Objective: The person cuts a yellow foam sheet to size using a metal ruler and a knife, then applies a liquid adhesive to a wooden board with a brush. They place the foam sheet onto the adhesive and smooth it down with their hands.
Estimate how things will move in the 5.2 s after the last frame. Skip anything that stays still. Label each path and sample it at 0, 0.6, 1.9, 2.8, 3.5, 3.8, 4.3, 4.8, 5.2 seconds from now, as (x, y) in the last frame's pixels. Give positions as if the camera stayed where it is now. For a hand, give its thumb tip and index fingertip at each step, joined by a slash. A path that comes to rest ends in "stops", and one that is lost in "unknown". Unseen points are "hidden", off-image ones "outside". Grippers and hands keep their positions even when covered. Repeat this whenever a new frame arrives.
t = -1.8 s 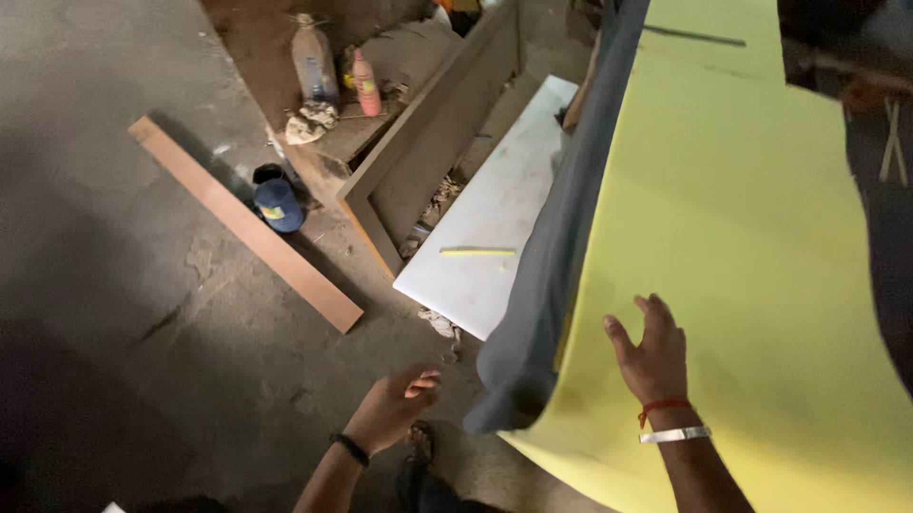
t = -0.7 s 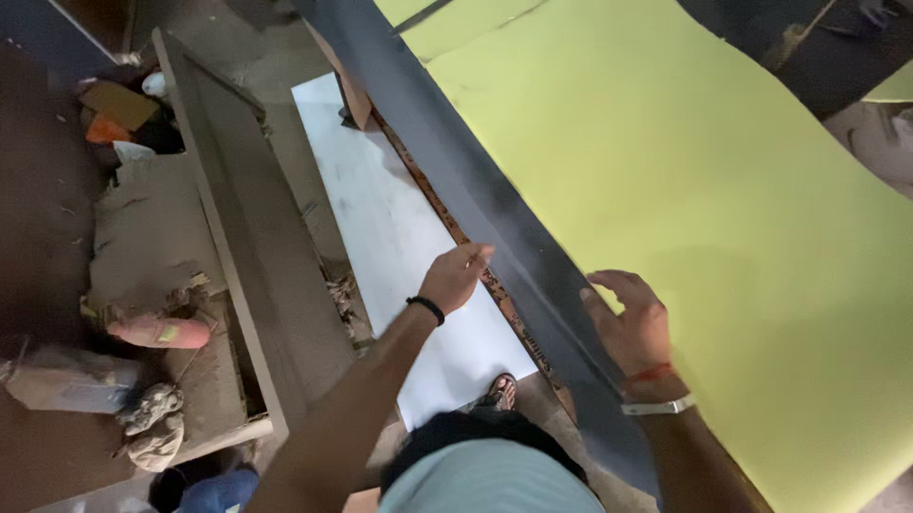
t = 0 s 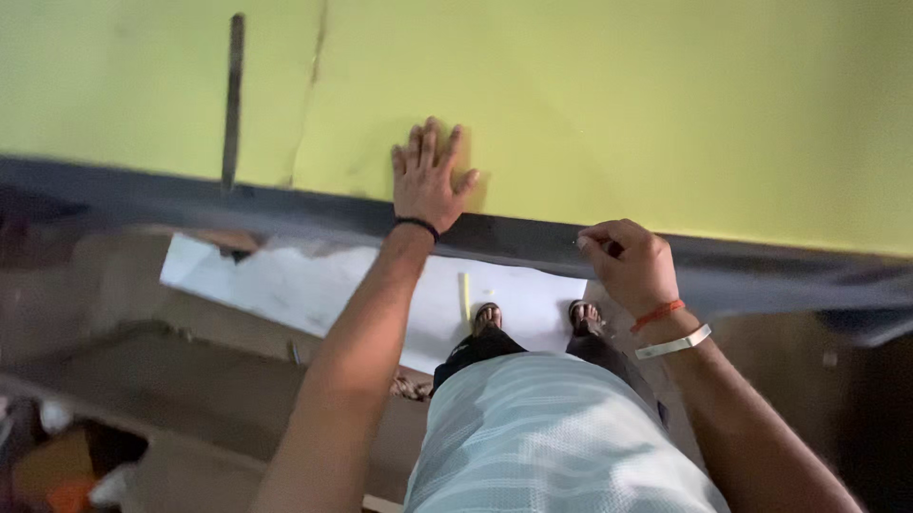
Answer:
large yellow foam sheet: (613, 107) (613, 107) (716, 123) (722, 96) (712, 115) (716, 110) (708, 89) (636, 86) (636, 86)
left hand: (475, 168)/(456, 123) (609, 228)/(621, 169) (721, 168)/(720, 102) (678, 175)/(678, 120) (685, 215)/(688, 155) (766, 235)/(781, 174) (889, 280)/outside (884, 277)/(898, 249) (711, 76)/(712, 1)
right hand: (588, 239)/(591, 233) (762, 334)/(758, 328) outside outside outside outside outside (823, 161)/(854, 104) (849, 105)/outside

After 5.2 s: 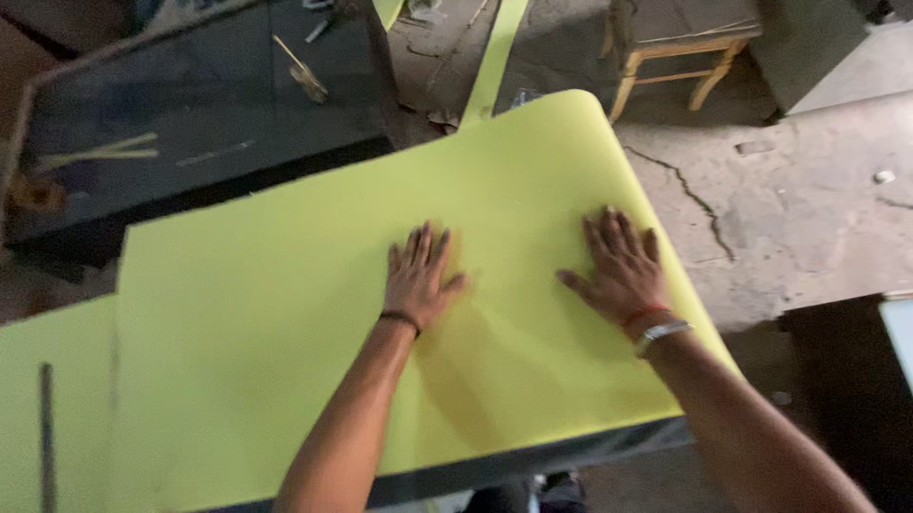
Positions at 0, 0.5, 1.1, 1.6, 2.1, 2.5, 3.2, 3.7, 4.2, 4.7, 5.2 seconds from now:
left hand: (467, 274)/(445, 225) (475, 236)/(444, 192) (472, 355)/(435, 314) (226, 400)/(171, 389) (223, 397)/(171, 381) (232, 486)/(192, 440) (387, 476)/(349, 423) (392, 498)/(367, 436) (408, 373)/(360, 326) (758, 285)/(750, 231) (758, 380)/(780, 334)
right hand: (562, 273)/(590, 216) (567, 226)/(599, 173) (573, 189)/(599, 142) (328, 328)/(317, 273) (161, 357)/(157, 315) (173, 342)/(165, 295) (411, 499)/(422, 435) (676, 442)/(746, 394) (747, 424)/(835, 387) (721, 429)/(809, 396) (697, 424)/(784, 384)

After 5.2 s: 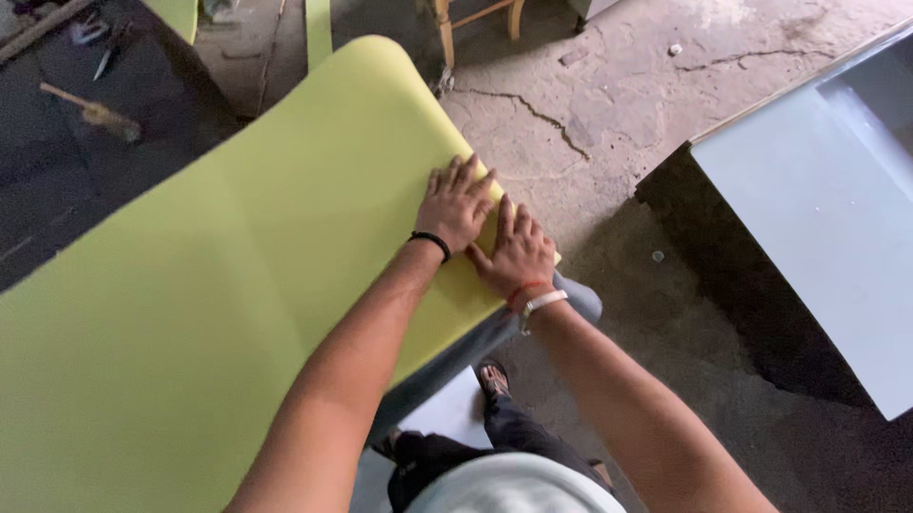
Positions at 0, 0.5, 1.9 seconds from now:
left hand: (495, 199)/(497, 160) (495, 316)/(481, 263) (506, 246)/(489, 217)
right hand: (464, 246)/(510, 194) (544, 319)/(564, 274) (833, 511)/(822, 499)

